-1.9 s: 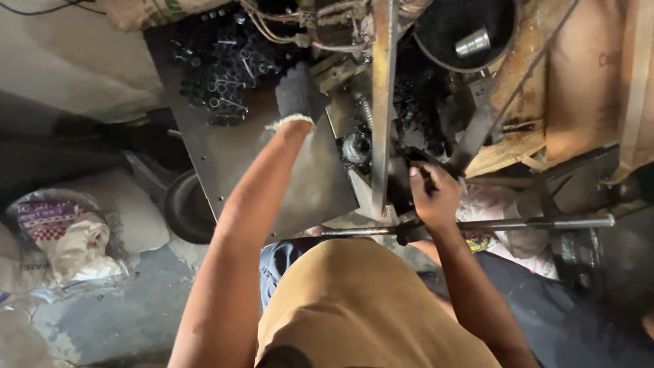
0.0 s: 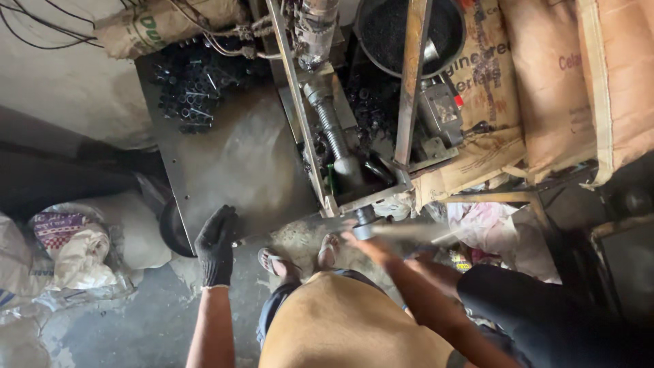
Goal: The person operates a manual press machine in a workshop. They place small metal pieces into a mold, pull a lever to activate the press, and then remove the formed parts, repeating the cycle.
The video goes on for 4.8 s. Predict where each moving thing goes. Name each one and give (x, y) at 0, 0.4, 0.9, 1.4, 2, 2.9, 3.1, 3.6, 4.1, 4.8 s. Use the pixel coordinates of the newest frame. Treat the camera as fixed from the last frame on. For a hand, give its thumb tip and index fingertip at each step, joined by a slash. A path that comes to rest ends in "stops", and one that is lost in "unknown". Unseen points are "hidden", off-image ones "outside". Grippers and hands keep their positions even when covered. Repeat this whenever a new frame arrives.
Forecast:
long steel crossbar handle of the clamp screw: (393, 231) (412, 212) (422, 223) (387, 232) (397, 227) (368, 228) (363, 235) (371, 239) stops
red-tipped switch lever: (455, 95) (455, 95) (455, 95) (455, 95) (455, 95) (444, 103) (437, 101) (440, 101) (445, 103) (449, 104)
left hand: (230, 224)/(228, 210) (246, 227)/(247, 214) (330, 265)/(331, 248) (282, 271)/(273, 270) (303, 267)/(294, 266) (302, 261)/(299, 261) (304, 266)/(301, 266) (323, 272)/(311, 273) stops
right hand: (350, 236)/(341, 227) (437, 227)/(424, 217) (529, 167)/(538, 157) (500, 179)/(497, 176) (510, 166)/(495, 165) (447, 122)/(449, 103) (443, 107)/(444, 96) (443, 106)/(441, 99) (444, 104)/(444, 100) (447, 101)/(447, 95)

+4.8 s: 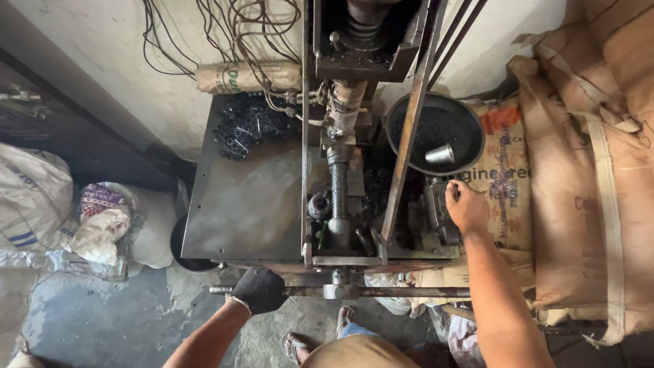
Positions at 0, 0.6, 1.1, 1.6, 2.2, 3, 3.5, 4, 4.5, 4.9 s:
long steel crossbar handle of the clamp screw: (343, 291) (344, 291) (345, 290) (352, 296) (353, 275) (356, 276) (359, 293) (363, 300) (369, 288) (385, 295)
red-tipped switch lever: (455, 191) (456, 191) (459, 192) (462, 186) (472, 198) (468, 198) (465, 196) stops
left hand: (285, 294)/(273, 295) (284, 292)/(274, 295) (285, 296)/(275, 296) (286, 293)/(277, 293) (291, 287)/(284, 284) (274, 289)/(264, 284) (259, 285)/(253, 283) (262, 290)/(257, 285) (265, 285)/(257, 283) (269, 289)/(262, 290)
right hand: (450, 185)/(452, 181) (449, 185)/(452, 181) (452, 186)/(455, 183) (468, 183)/(464, 177) (463, 213)/(468, 215) (471, 223)/(475, 219) (447, 182)/(442, 173) (396, 114)/(399, 109) (506, 180)/(511, 174) (540, 267)/(519, 272)

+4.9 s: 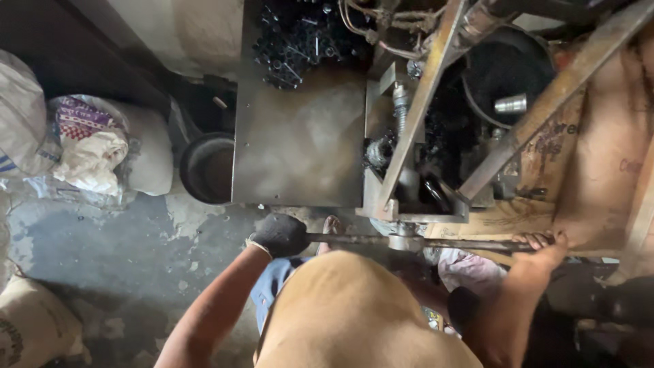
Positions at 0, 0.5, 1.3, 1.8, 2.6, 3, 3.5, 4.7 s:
brass-colored metal mold block: hidden hidden hidden hidden (379, 93) (314, 114) (282, 156) (311, 162)
long steel crossbar handle of the clamp screw: (409, 242) (441, 247) (398, 239) (443, 249) (443, 259) stops
left hand: (305, 241)/(295, 241) (326, 237)/(324, 226) (289, 207)/(293, 200) (301, 191)/(303, 182) (378, 81)/(359, 63) (306, 126)/(294, 95) (293, 180)/(267, 132) (314, 181)/(327, 130)
right hand: (573, 229)/(553, 232) (606, 248)/(583, 255) (493, 224)/(482, 229) (651, 269)/(623, 261) (407, 98)/(402, 99) (423, 149)/(428, 137) (414, 179)/(418, 175) (421, 174)/(424, 172)

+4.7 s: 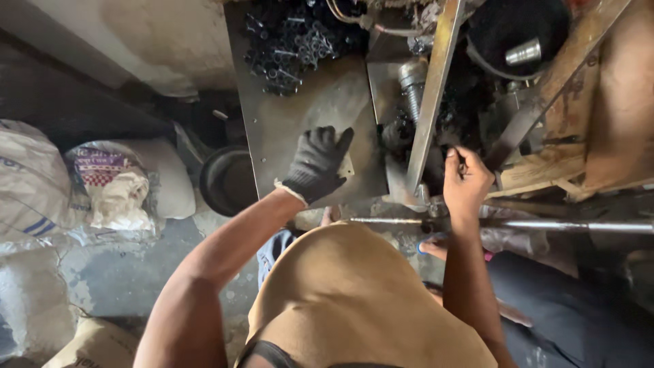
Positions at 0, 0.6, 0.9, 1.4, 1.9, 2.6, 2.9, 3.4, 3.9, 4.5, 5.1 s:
brass-colored metal mold block: (337, 162) (287, 178) (288, 179) (292, 178) (291, 179) (285, 175) (291, 173) (307, 167) (317, 166) (378, 71) (383, 60)
metal mold plate with round cavities: hidden (319, 157) (319, 157) (319, 157) (319, 157) (313, 161) (313, 169) (325, 170) (322, 168) hidden hidden
small black molded plastic part: hidden hidden (305, 177) (331, 151) (329, 53) hidden hidden hidden hidden hidden hidden
left hand: (344, 179)/(347, 127) (303, 204)/(264, 151) (302, 203)/(269, 156) (303, 203)/(270, 155) (302, 208)/(271, 154) (298, 200)/(264, 156) (297, 200)/(271, 153) (304, 200)/(288, 157) (323, 186)/(300, 157) (379, 89)/(357, 70) (376, 68)/(369, 54)
right hand: (452, 149)/(455, 146) (313, 169)/(313, 164) (299, 176)/(299, 174) (342, 150)/(340, 147) (334, 50)/(333, 42) (347, 166)/(315, 137) (321, 190)/(298, 147) (325, 194)/(327, 144) (341, 194)/(360, 152) (450, 152)/(464, 138) (447, 153)/(454, 144)

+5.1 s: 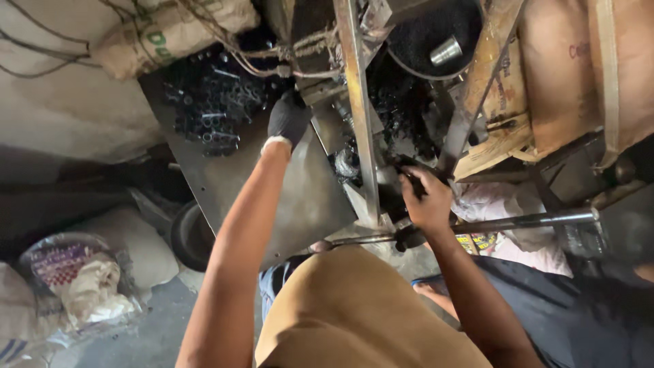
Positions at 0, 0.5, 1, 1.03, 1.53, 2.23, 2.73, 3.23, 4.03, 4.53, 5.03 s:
long steel crossbar handle of the clamp screw: (465, 229) (465, 229) (446, 211) (446, 211) (411, 223) (464, 205) (444, 216) (400, 222) (375, 220) (369, 221) (375, 226)
red-tipped switch lever: hidden hidden (465, 86) (465, 86) (465, 86) (465, 86) (465, 86) (465, 86) (465, 86) (450, 90) (449, 90)
left hand: (314, 104)/(304, 91) (328, 98)/(317, 96) (289, 173)/(281, 154) (282, 184)/(275, 167) (267, 245)/(263, 232) (354, 265)/(351, 235) (344, 264)/(334, 262) (319, 288)/(302, 287) (334, 262)/(331, 263) (332, 266)/(327, 265) (353, 267)/(340, 271)
right hand: (403, 177)/(408, 167) (402, 173)/(405, 166) (480, 224)/(490, 209) (485, 230)/(492, 217) (380, 234)/(374, 225) (583, 179)/(591, 172) (553, 159)/(555, 155) (502, 152)/(488, 153) (508, 137)/(506, 128) (456, 95)/(455, 86) (456, 93)/(453, 86)

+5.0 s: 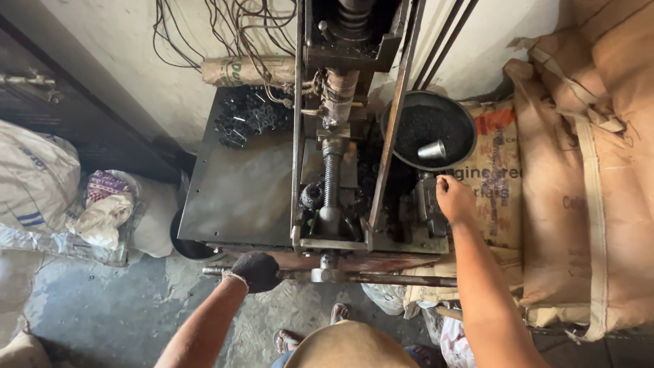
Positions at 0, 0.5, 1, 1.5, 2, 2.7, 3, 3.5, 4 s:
long steel crossbar handle of the clamp screw: (332, 276) (332, 275) (334, 275) (333, 273) (332, 272) (336, 272) (337, 275) (340, 260) (339, 263)
red-tipped switch lever: (443, 184) (445, 184) (447, 185) (448, 183) (449, 183) (455, 181) (458, 182) (461, 183) (469, 188)
left hand: (280, 276)/(269, 276) (280, 273)/(272, 275) (281, 273)/(268, 274) (282, 270)/(270, 273) (282, 270)/(271, 271) (285, 272)/(274, 272) (283, 271)/(274, 271) (288, 261)/(279, 260) (289, 262)/(291, 255)
right hand: (439, 180)/(440, 175) (440, 176)/(440, 173) (442, 177)/(442, 174) (444, 175)/(443, 171) (444, 174)/(443, 171) (451, 174)/(449, 169) (464, 176)/(462, 168) (454, 194)/(458, 194) (467, 218)/(466, 213)

